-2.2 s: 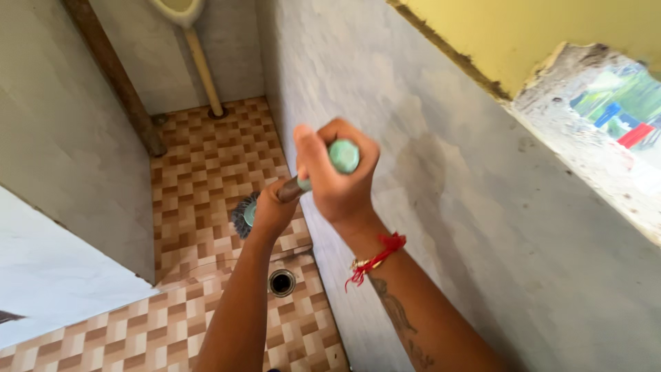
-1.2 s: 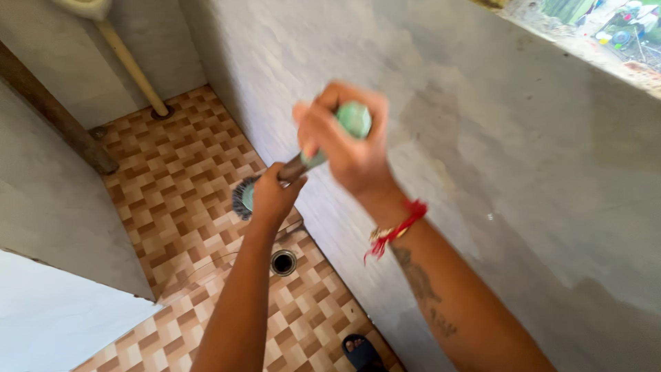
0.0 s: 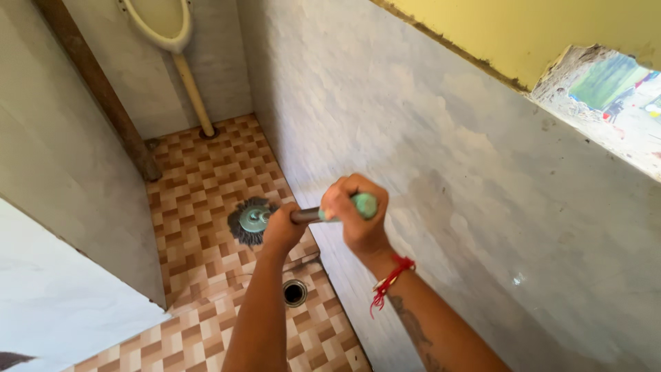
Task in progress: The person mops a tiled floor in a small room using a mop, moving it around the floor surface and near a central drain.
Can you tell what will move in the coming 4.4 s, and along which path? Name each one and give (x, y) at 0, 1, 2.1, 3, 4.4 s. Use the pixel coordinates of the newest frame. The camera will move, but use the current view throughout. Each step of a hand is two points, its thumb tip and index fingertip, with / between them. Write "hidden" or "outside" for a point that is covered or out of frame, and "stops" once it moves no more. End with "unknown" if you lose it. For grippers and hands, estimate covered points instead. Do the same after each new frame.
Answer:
mop with green grip and round gray head: (297, 217) (296, 207) (251, 230) (243, 235) (214, 191)
left hand: (310, 218)/(302, 215) (308, 204)/(299, 205) (265, 228)/(259, 216) (259, 231)/(253, 225) (249, 196)/(242, 193)
right hand: (334, 185)/(341, 201) (361, 125)/(368, 139) (279, 162)/(288, 174) (270, 209)/(277, 227) (231, 124)/(241, 144)

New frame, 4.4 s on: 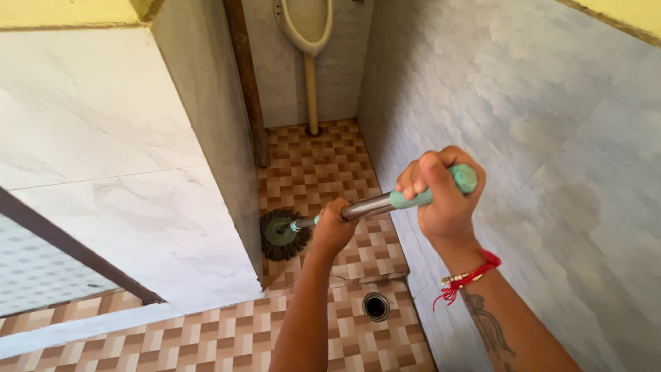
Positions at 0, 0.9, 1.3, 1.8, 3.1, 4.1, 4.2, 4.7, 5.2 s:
mop with green grip and round gray head: (349, 213) (314, 159) (316, 169) (346, 183) (339, 195) (340, 165) (349, 156) (352, 179) (371, 152)
left hand: (359, 217)/(351, 212) (324, 169)/(317, 164) (330, 176)/(321, 171) (354, 191)/(345, 184) (347, 200)/(343, 194) (354, 175)/(351, 167) (361, 169)/(359, 163) (359, 176)/(358, 171) (390, 162)/(382, 164)
right hand: (432, 162)/(432, 182) (322, 149)/(329, 156) (325, 145)/(335, 159) (368, 111)/(378, 136) (359, 169)/(366, 186) (338, 120)/(350, 139) (350, 95)/(362, 116) (326, 156)/(341, 169) (373, 83)/(383, 101)

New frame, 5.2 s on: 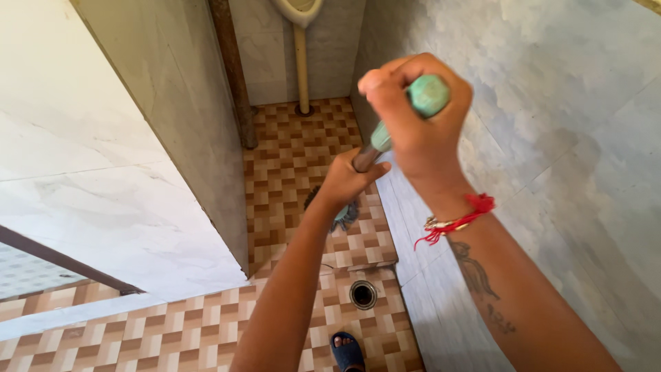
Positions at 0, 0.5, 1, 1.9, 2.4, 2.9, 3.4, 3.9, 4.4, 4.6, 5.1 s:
mop with green grip and round gray head: (362, 161) (360, 205) (372, 184) (443, 175) (406, 180) (403, 192) (403, 175) (403, 217) (432, 268) (406, 272) (332, 278)
left hand: (385, 168)/(375, 169) (367, 196)/(365, 186) (386, 185)/(376, 185) (434, 180)/(428, 175) (409, 188)/(397, 181) (407, 196)/(398, 189) (413, 180)/(401, 180) (421, 212)/(403, 213) (439, 232)/(410, 247) (419, 234)/(386, 248) (353, 228)/(336, 228)
right hand: (366, 83)/(378, 107) (330, 190)/(349, 206) (401, 134)/(418, 159) (555, 135)/(553, 154) (462, 160)/(465, 173) (443, 190)/(451, 203) (448, 108)/(459, 133) (434, 169)/(450, 200) (538, 144)/(552, 194) (489, 126)/(513, 178) (415, 77)/(436, 146)

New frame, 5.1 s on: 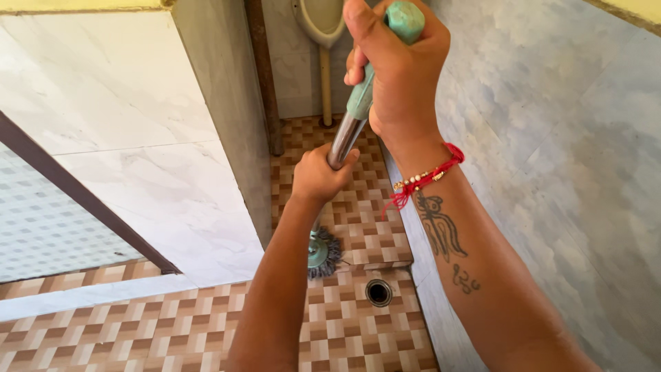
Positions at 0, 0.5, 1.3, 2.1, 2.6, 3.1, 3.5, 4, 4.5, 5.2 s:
mop with green grip and round gray head: (337, 158) (317, 178) (328, 151) (317, 158) (315, 184) (325, 155) (341, 169) (322, 171) (319, 149) (314, 157)
left hand: (356, 153)/(345, 159) (326, 180)/(316, 173) (337, 158)/(326, 160) (336, 158)/(326, 154) (317, 182)/(312, 177) (339, 158)/(332, 160) (334, 174)/(325, 178) (338, 177)/(328, 176) (330, 155)/(324, 151) (327, 169)/(319, 163)
right hand: (356, 7)/(371, 40) (337, 118)/(344, 125) (345, 63)/(354, 84) (320, 111)/(330, 127) (285, 176)/(300, 185) (332, 106)/(340, 120) (315, 164)/(326, 173) (329, 153)/(336, 161) (323, 119)/(330, 130) (317, 157)/(326, 163)

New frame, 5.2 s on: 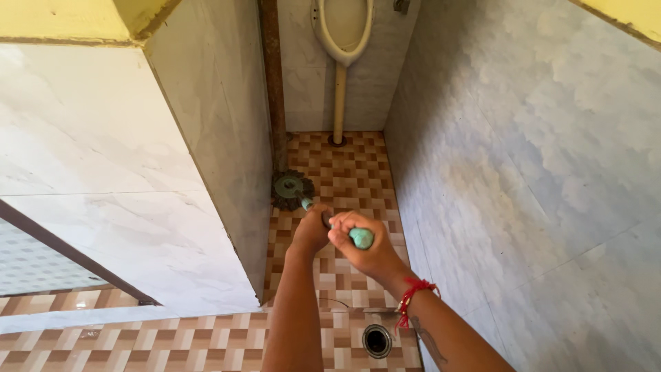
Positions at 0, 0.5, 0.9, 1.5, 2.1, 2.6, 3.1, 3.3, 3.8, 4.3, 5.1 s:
mop with green grip and round gray head: (325, 219) (360, 207) (365, 242) (371, 229) (388, 232) (365, 263) (417, 238) (410, 267) (452, 230) (427, 221) (400, 215)
left hand: (339, 226)/(329, 216) (384, 211)/(366, 211) (357, 236)/(351, 231) (387, 222)/(375, 221) (407, 228)/(392, 222) (381, 255)/(369, 244) (425, 233)/(425, 216) (415, 258)/(408, 244) (456, 227)/(439, 226) (439, 222)/(427, 211) (408, 224)/(401, 212)
right hand: (331, 234)/(343, 242) (373, 178)/(373, 176) (340, 259)/(343, 267) (400, 196)/(398, 213) (427, 204)/(423, 215) (373, 294)/(379, 303) (434, 211)/(443, 231) (401, 279)/(407, 291) (502, 196)/(504, 216) (456, 214)/(452, 221) (406, 236)/(408, 236)

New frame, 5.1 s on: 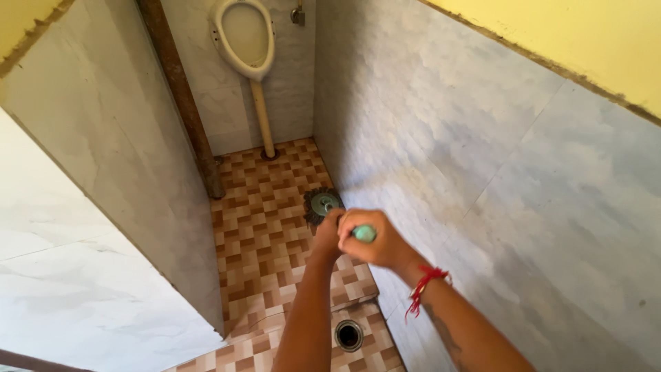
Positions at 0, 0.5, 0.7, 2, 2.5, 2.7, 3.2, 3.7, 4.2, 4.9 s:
mop with green grip and round gray head: (341, 220) (347, 180) (350, 166) (329, 139) (329, 95) (322, 108) (324, 103) (310, 120) (321, 94) (323, 121)
left hand: (354, 226)/(347, 215) (361, 188)/(351, 186) (363, 175)/(353, 172) (336, 151)/(332, 150) (340, 107)/(334, 108) (332, 120)/(327, 121) (334, 115)/(328, 116) (320, 131)/(316, 129) (339, 105)/(328, 108) (334, 133)/(328, 125)
right hand: (343, 241)/(345, 240) (353, 167)/(362, 173) (357, 153)/(366, 159) (334, 132)/(335, 139) (340, 69)/(335, 80) (331, 93)/(328, 101) (336, 85)/(331, 95) (320, 106)/(317, 115) (334, 61)/(330, 76) (332, 94)/(328, 107)

